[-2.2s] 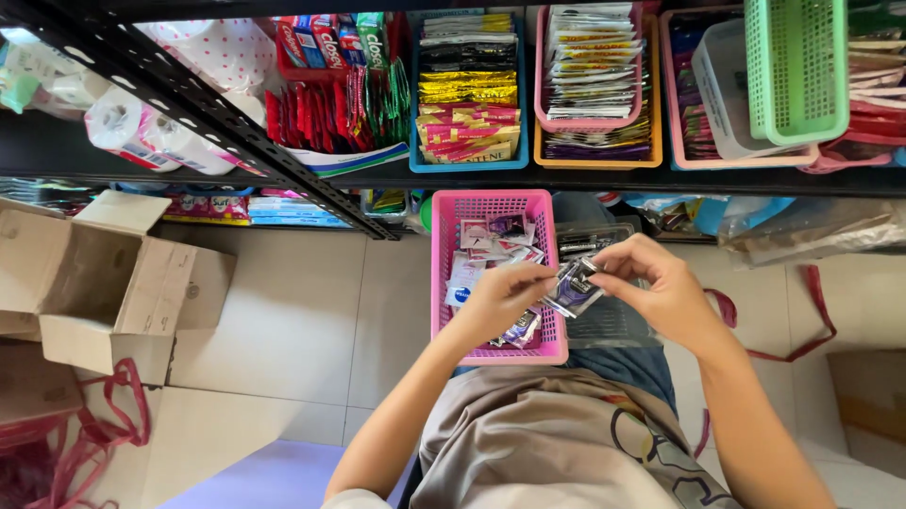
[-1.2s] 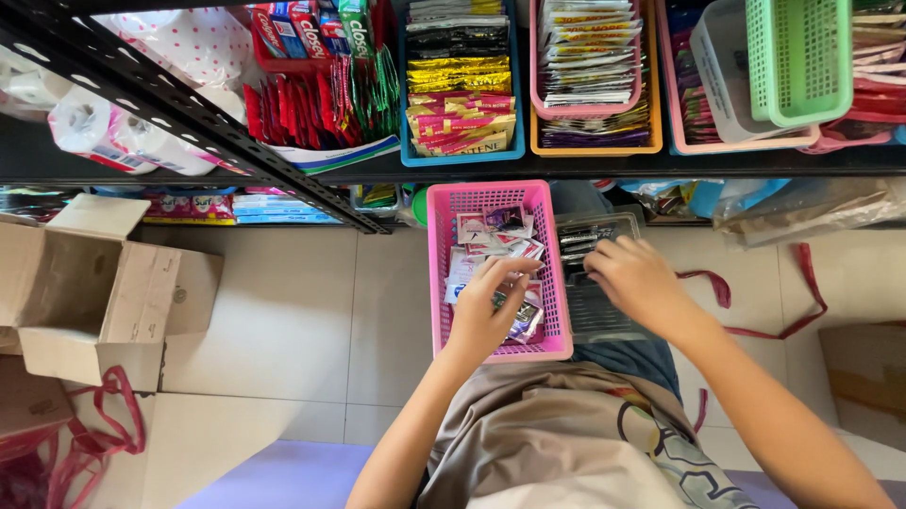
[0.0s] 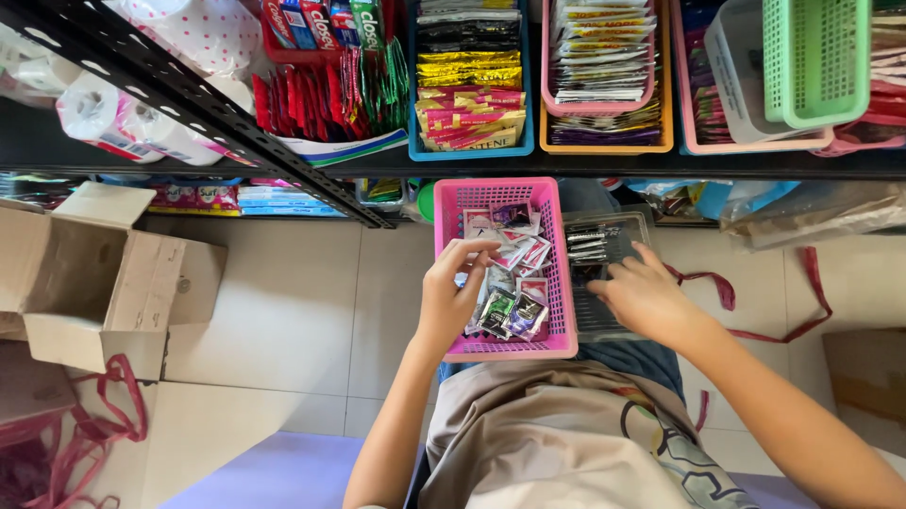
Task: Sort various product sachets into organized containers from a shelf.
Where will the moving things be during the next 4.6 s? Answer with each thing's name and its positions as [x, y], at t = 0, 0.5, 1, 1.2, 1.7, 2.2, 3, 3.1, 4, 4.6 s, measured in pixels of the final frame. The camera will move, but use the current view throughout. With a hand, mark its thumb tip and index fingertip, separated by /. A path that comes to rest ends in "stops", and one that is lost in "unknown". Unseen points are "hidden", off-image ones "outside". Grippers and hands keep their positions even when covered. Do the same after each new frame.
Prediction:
green and black sachet: [497, 312] [504, 303] [494, 289] [545, 266] [685, 221] [684, 229] [601, 239] [598, 241] hidden hidden
left hand: [485, 257]/[494, 242] [502, 323]/[506, 282] [501, 289]/[488, 278] [530, 268]/[522, 253] [579, 280]/[586, 240] [578, 281]/[587, 246] [579, 285]/[585, 255] [577, 284]/[583, 253] [575, 279]/[582, 243] [522, 236]/[521, 215]
right hand: [605, 300]/[589, 289] [550, 305]/[551, 278] [574, 286]/[572, 260] [571, 283]/[565, 257] [709, 237]/[710, 227] [702, 244]/[701, 234] [609, 241]/[608, 231] [602, 245]/[599, 235] [612, 250]/[611, 239] [616, 306]/[587, 293]

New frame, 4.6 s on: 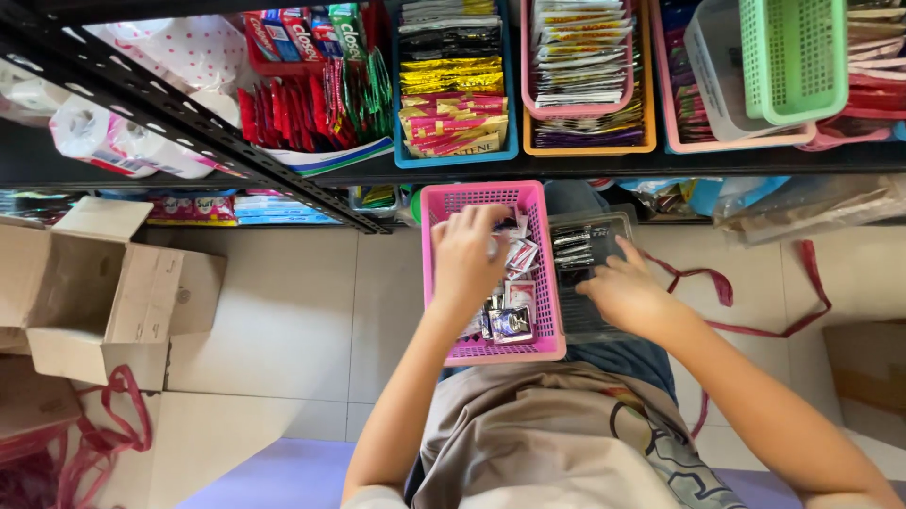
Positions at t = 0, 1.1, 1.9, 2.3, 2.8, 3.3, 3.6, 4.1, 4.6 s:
purple deodorant sachet: [507, 222] [502, 223] [510, 243] [561, 287] [574, 268] [579, 266] [575, 269] [575, 267] hidden
purple deodorant sachet: [510, 324] [502, 322] [571, 246] [568, 292] [581, 270] [582, 270] [578, 273] [576, 272] hidden
left hand: [506, 234]/[504, 214] [508, 241]/[481, 206] [501, 251]/[493, 242] [549, 288]/[552, 275] [560, 283]/[554, 260] [514, 254]/[519, 241] [506, 251]/[512, 240] [490, 249]/[494, 237] [520, 314]/[498, 279]
right hand: [605, 302]/[578, 290] [515, 311]/[507, 297] [593, 263]/[592, 243] [583, 301]/[581, 284] [598, 285]/[602, 263] [593, 278]/[597, 269] [591, 272]/[594, 264] [588, 276]/[593, 255] [567, 296]/[572, 281]

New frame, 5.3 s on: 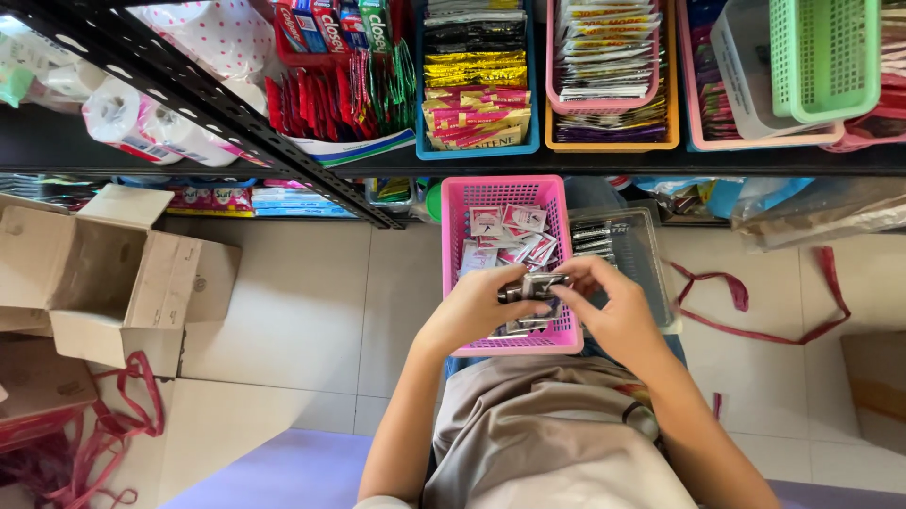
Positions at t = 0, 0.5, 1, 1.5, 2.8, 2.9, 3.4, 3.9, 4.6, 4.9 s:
purple deodorant sachet: [542, 286] [590, 268] [590, 274] [576, 314] [598, 273] [595, 272] [595, 273] hidden hidden hidden
purple deodorant sachet: [515, 293] [512, 295] [517, 282] [561, 308] [595, 269] [592, 268] [592, 269] hidden hidden hidden
purple deodorant sachet: hidden hidden hidden hidden hidden hidden hidden [517, 291] [647, 240] [660, 242]
left hand: [545, 310]/[523, 290] [521, 293]/[517, 278] [515, 280]/[503, 266] [555, 301]/[559, 289] [543, 264]/[549, 243] [548, 266]/[553, 247] [538, 260]/[545, 244] [508, 296]/[508, 265] [533, 268]/[526, 221] [515, 241]/[526, 211]
right hand: [558, 293]/[560, 275] [614, 270]/[621, 259] [614, 275]/[618, 264] [593, 299]/[587, 287] [611, 283]/[614, 270] [607, 283]/[611, 270] [611, 283]/[613, 259] [579, 304]/[582, 290] [641, 263]/[644, 255] [653, 266]/[655, 256]

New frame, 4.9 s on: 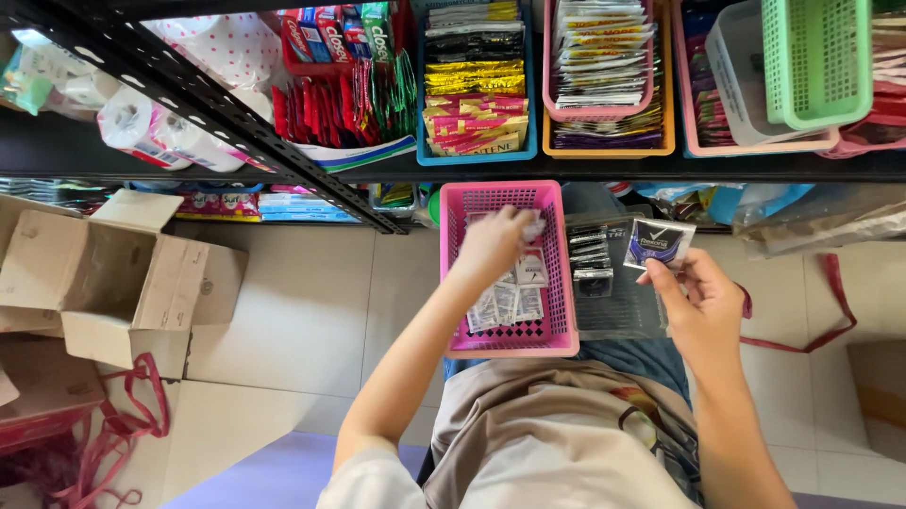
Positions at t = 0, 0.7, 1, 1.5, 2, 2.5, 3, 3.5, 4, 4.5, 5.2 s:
purple deodorant sachet: [658, 245] [660, 242] [651, 244] [590, 264] [597, 284] [593, 279] [591, 282] [594, 288] [594, 288] hidden hidden
white and pink sachet: hidden hidden hidden hidden hidden hidden hidden hidden [501, 225] [569, 266] [614, 272]
white and pink sachet: hidden hidden hidden hidden hidden hidden hidden hidden [526, 223] [550, 278] [539, 252]
left hand: [517, 245]/[529, 216] [489, 279]/[504, 270] [464, 228]/[478, 221] [586, 276]/[575, 256] [502, 226]/[502, 202] [468, 236]/[467, 211] [481, 239]/[480, 219] [515, 233]/[511, 216] [517, 223]/[513, 213] [556, 301]/[560, 274] [528, 257]/[526, 251]
right hand: [652, 269]/[654, 259] [655, 264]/[657, 256] [669, 258]/[658, 257] [607, 282]/[613, 258] [617, 291]/[620, 282] [609, 279]/[613, 275] [610, 286]/[607, 272] [605, 288]/[611, 266] [617, 270]/[619, 263] [578, 282]/[575, 258] [643, 266]/[643, 256]

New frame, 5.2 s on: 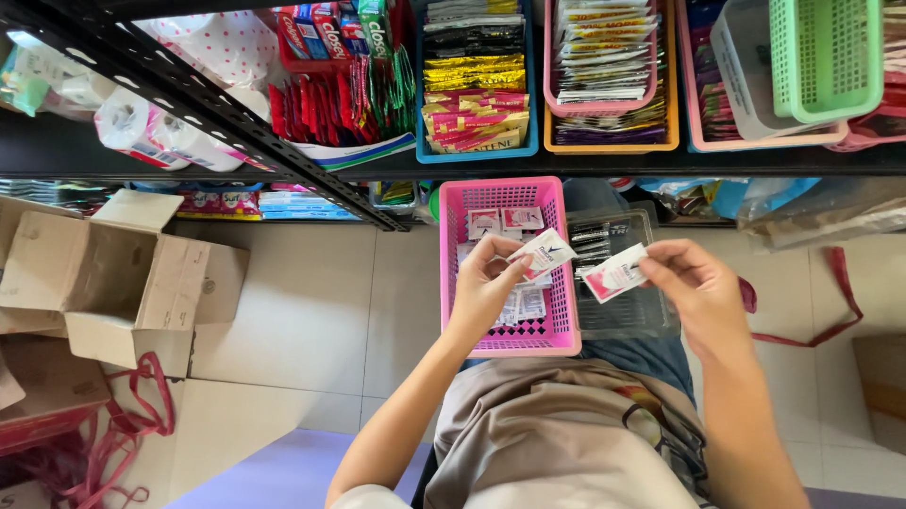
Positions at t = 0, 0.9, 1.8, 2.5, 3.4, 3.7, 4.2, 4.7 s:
white and pink sachet: [617, 273] [599, 295] [596, 298] [597, 296] hidden hidden hidden hidden
white and pink sachet: [541, 254] [596, 292] [593, 295] [595, 293] hidden hidden hidden hidden
stack of white and pink sachets: hidden hidden [493, 228] [499, 223] [593, 252] [600, 273] [584, 281] [585, 292]
left hand: [529, 259]/[527, 253] [545, 272]/[555, 263] [496, 239]/[504, 208] [499, 219]/[502, 207] [581, 288]/[608, 257] [581, 287]/[579, 259] [570, 283]/[561, 269] [579, 301]/[558, 300]
right hand: [646, 267]/[647, 257] [607, 297]/[604, 284] [598, 299]/[600, 279] [607, 306]/[609, 293] [632, 275]/[601, 250] [617, 273]/[599, 257] [592, 289]/[580, 273] [600, 292]/[599, 279]

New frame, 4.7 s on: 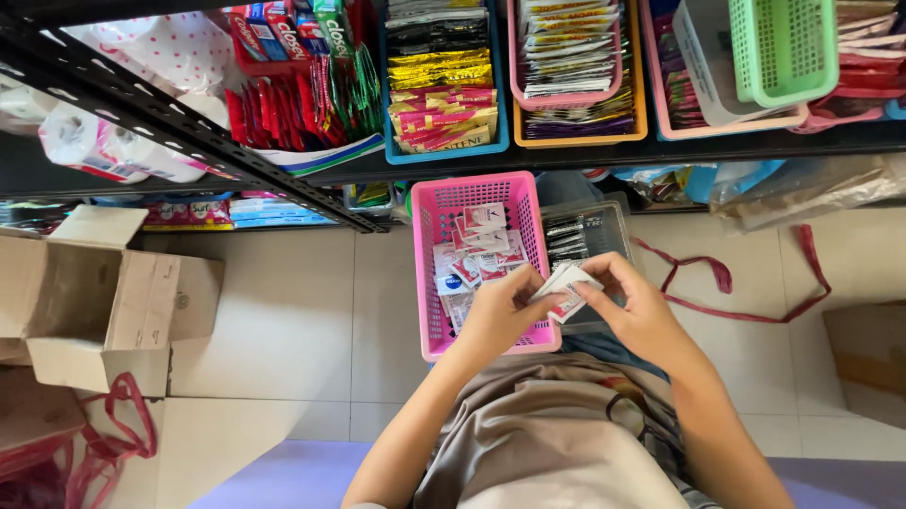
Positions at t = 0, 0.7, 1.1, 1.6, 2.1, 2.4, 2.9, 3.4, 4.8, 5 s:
stack of white and pink sachets: [565, 290] [580, 292] [571, 293] [573, 296] [588, 298] [585, 296] [583, 295] [575, 290] stops
white and pink sachet: hidden hidden hidden hidden hidden hidden hidden [469, 225] [604, 251] [611, 256]
left hand: [559, 299]/[539, 299] [545, 287]/[551, 269] [539, 289]/[545, 273] [561, 306]/[563, 272] [573, 290]/[592, 225] [575, 291]/[592, 227] [568, 288]/[591, 228] [482, 223]/[477, 201] [482, 238]/[485, 207] [484, 232]/[483, 198]
right hand: [580, 288]/[578, 276] [594, 297]/[596, 288] [577, 294]/[575, 280] [598, 304]/[595, 290] [615, 314]/[582, 313] [609, 311]/[582, 307] [604, 310]/[586, 309] [603, 301]/[580, 279] [634, 247]/[631, 244] [640, 254]/[634, 247]

